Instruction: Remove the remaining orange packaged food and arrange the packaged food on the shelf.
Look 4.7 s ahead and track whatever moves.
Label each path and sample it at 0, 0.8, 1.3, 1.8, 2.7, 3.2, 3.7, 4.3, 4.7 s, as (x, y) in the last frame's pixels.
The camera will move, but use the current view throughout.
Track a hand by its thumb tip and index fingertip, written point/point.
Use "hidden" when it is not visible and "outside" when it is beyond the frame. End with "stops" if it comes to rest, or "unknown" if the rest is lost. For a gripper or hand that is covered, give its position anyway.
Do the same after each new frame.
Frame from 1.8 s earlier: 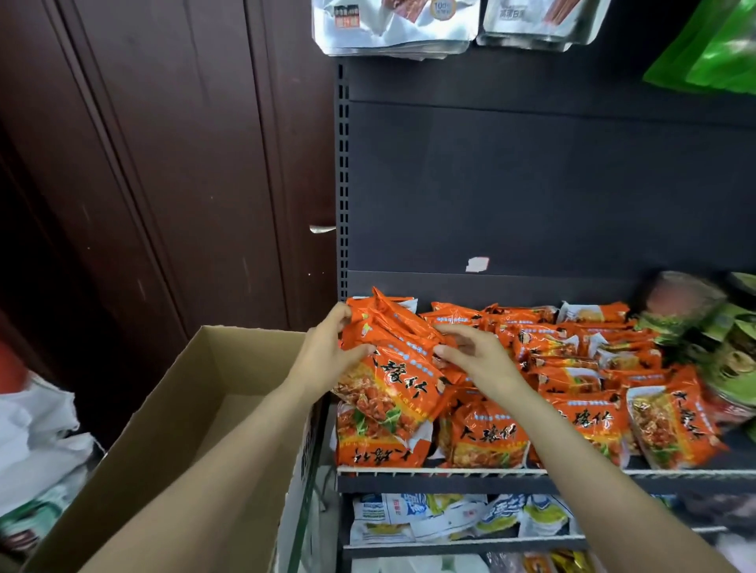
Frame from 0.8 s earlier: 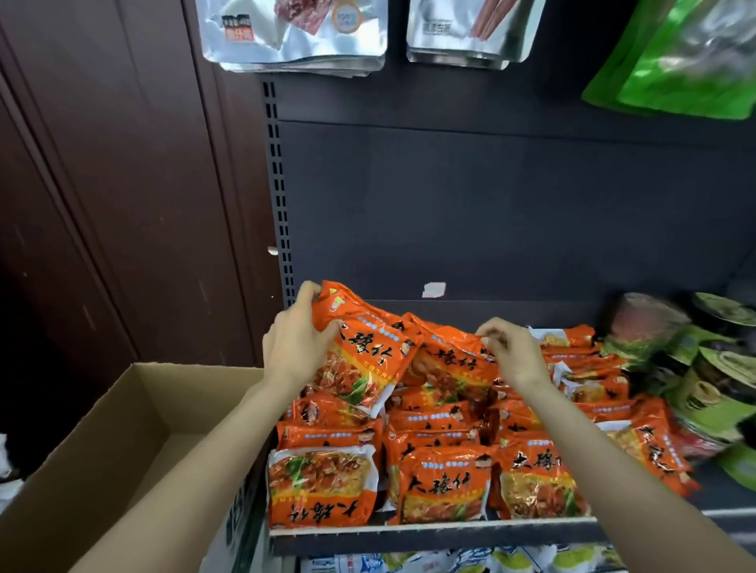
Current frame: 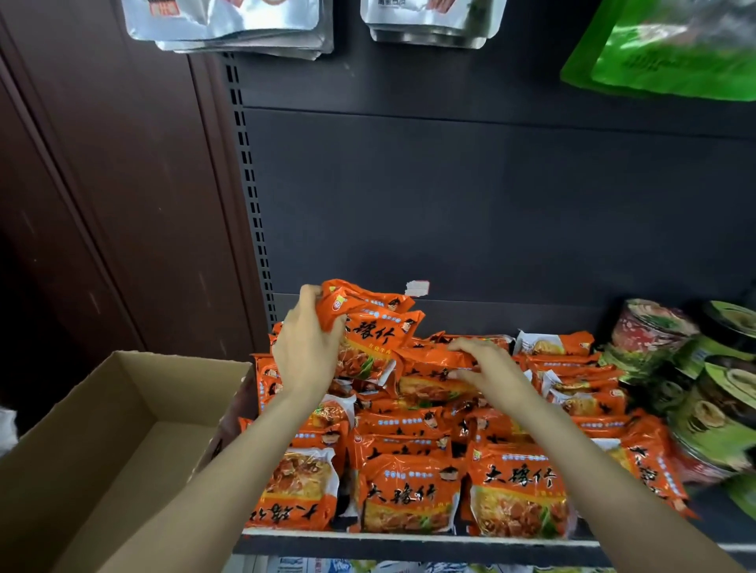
bunch of orange noodle packets: (367, 337) (367, 345) (366, 370) (368, 370) (362, 380) (358, 376) (362, 350) (364, 342) (356, 347)
orange noodle packet: (435, 373) (425, 388) (439, 393) (437, 392) (449, 379) (440, 394) (435, 389) (440, 383) (430, 380)
left hand: (341, 310)/(320, 293) (343, 321)/(321, 300) (349, 351)/(329, 338) (345, 348)/(326, 329) (340, 362)/(323, 334) (335, 356)/(314, 331) (337, 343)/(319, 326) (340, 338)/(318, 320) (332, 343)/(312, 325)
right hand: (448, 371)/(442, 343) (436, 377)/(421, 352) (446, 382)/(433, 358) (447, 385)/(432, 359) (465, 371)/(457, 345) (447, 379)/(433, 357) (446, 369)/(443, 347) (435, 420)/(431, 402) (432, 424)/(429, 416)

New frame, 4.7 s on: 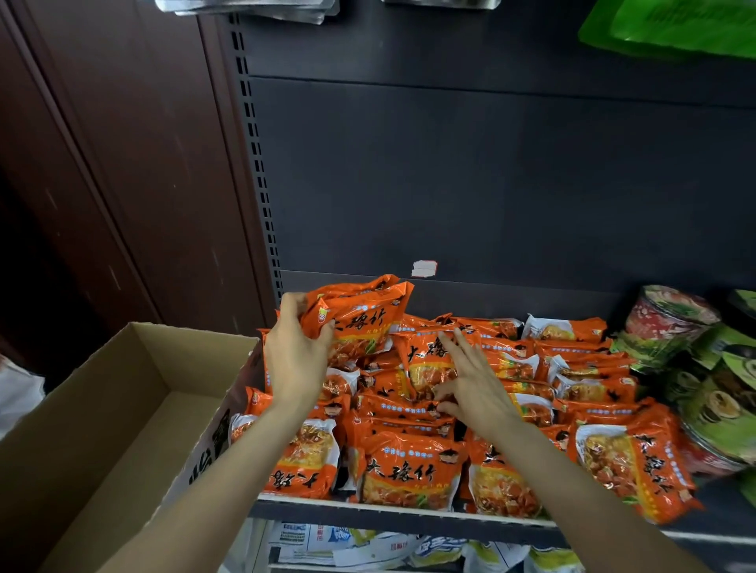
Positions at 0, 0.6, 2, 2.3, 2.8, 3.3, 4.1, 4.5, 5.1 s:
bunch of orange noodle packets: (357, 323) (357, 327) (358, 326) (351, 330) (353, 343) (346, 344) (572, 343) (585, 327) (565, 316)
orange noodle packet: (432, 360) (437, 365) (440, 368) (429, 367) (431, 372) (412, 385) hidden hidden hidden
left hand: (333, 318)/(314, 300) (332, 323)/(312, 306) (331, 318)/(308, 299) (324, 322)/(300, 304) (325, 338)/(299, 317) (317, 334)/(295, 315) (544, 325)/(523, 302) (494, 350)/(485, 327) (477, 378)/(484, 364)
right hand: (433, 403)/(430, 395) (457, 357)/(475, 326) (449, 388)/(452, 329) (431, 388)/(408, 364) (417, 403)/(420, 400) (423, 397)/(408, 362) (594, 338)/(610, 322) (599, 318)/(619, 305) (584, 307)/(602, 295)

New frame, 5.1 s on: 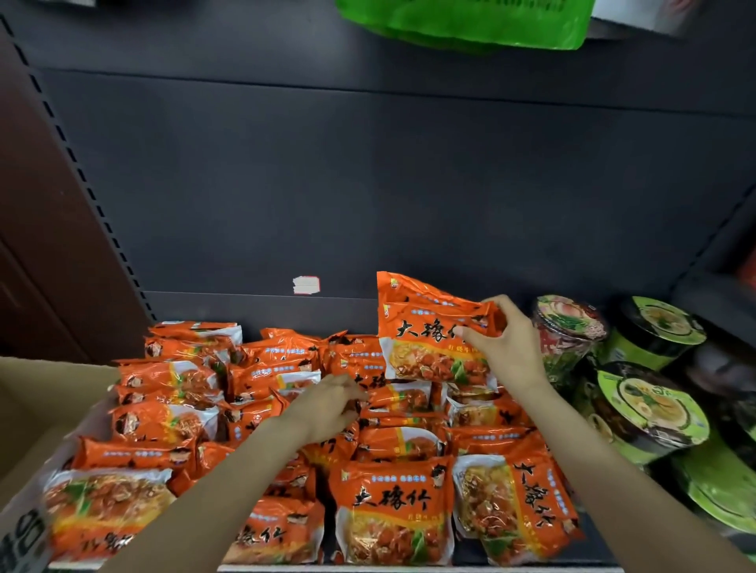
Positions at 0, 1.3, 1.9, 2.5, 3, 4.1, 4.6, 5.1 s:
bunch of orange noodle packets: (436, 338) (408, 344) (392, 347) (384, 360) (384, 374) (382, 369) stops
left hand: (355, 407)/(369, 388) (353, 397)/(360, 382) (354, 407)/(369, 401) (349, 414)/(369, 407) (344, 413)/(364, 399) (345, 401)/(361, 363) (390, 407)/(400, 359) (402, 394)/(400, 368)
right hand: (454, 327)/(473, 314) (423, 343)/(425, 315) (410, 347)/(409, 316) (400, 352)/(391, 324) (402, 378)/(395, 343) (425, 392)/(418, 371) (451, 403)/(449, 366) (467, 402)/(457, 375)

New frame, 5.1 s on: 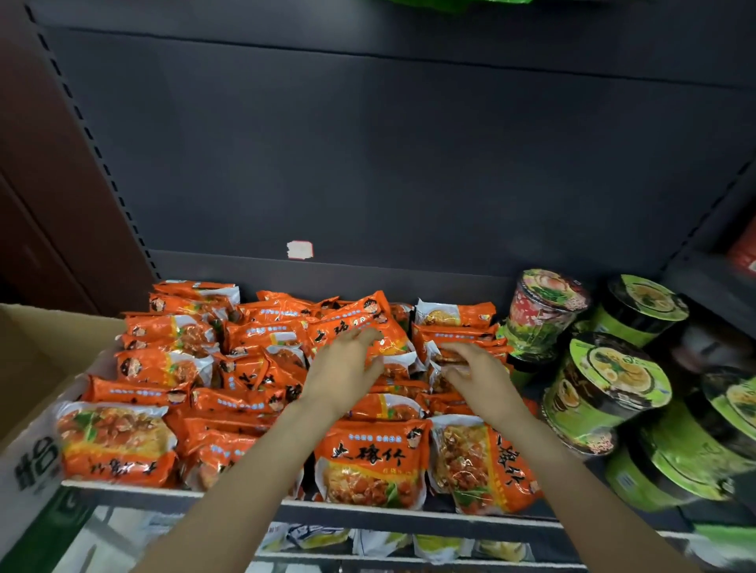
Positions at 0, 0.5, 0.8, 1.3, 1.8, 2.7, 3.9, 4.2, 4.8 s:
orange noodle packet: (163, 369) (163, 369) (163, 369) (163, 369) (163, 369) (154, 354) (160, 355) (155, 360) (135, 364)
left hand: (381, 351)/(381, 329) (132, 395)/(145, 379) (48, 436)/(76, 378) (93, 430)/(117, 361) (102, 418)/(116, 349) (111, 347)/(127, 336) (114, 354)/(139, 331) (107, 349)/(131, 336) (58, 402)/(76, 375)
right hand: (443, 363)/(437, 339) (225, 382)/(220, 359) (109, 406)/(125, 365) (126, 437)/(147, 373) (129, 422)/(147, 362) (154, 332)/(157, 334) (184, 341)/(183, 328) (173, 354)/(194, 334) (107, 412)/(120, 382)

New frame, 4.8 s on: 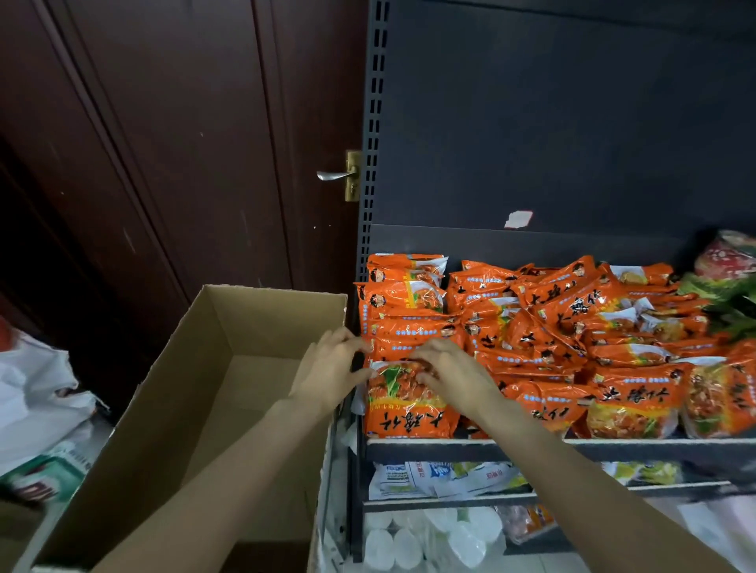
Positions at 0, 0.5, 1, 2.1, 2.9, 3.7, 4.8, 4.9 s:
orange noodle packet: (409, 399) (408, 381) (407, 374) (410, 388) (412, 401) stops
left hand: (375, 366)/(370, 343) (371, 394)/(365, 361) (370, 337)/(385, 328) (375, 387)/(382, 363) (379, 338)/(381, 321) (375, 297)/(364, 281) (386, 293)/(380, 270) (380, 300)/(379, 272)
right hand: (416, 373)/(407, 347) (434, 359)/(432, 362) (442, 356)/(449, 297) (452, 376)/(442, 343) (429, 339)/(426, 316) (408, 297)/(404, 275) (424, 289)/(430, 260) (423, 284)/(422, 242)

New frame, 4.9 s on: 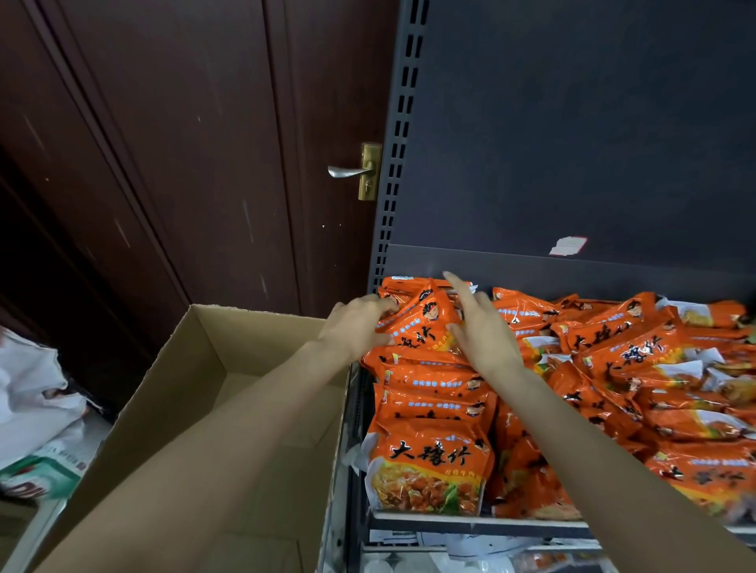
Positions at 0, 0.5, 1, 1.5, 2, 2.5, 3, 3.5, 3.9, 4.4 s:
orange noodle packet: (422, 323) (417, 338) (432, 346) stops
orange noodle packet: hidden hidden (415, 306) (415, 304) (431, 304) (421, 309) (418, 302) (425, 319) stops
left hand: (395, 339)/(396, 302) (402, 324)/(410, 304) (380, 297)/(387, 285) (396, 292)/(387, 289) (406, 299)/(423, 284) (380, 325)/(379, 310) (380, 290)/(380, 281) (377, 283)/(373, 271) (396, 262)/(400, 267) (393, 290)/(399, 277)
right hand: (448, 322)/(450, 271) (439, 319)/(432, 290) (444, 302)/(439, 282) (442, 285)/(439, 288) (463, 306)/(460, 306) (448, 290)/(445, 288) (454, 293)/(455, 295) (465, 292)/(454, 278) (439, 286)/(436, 266) (453, 280)/(454, 272)

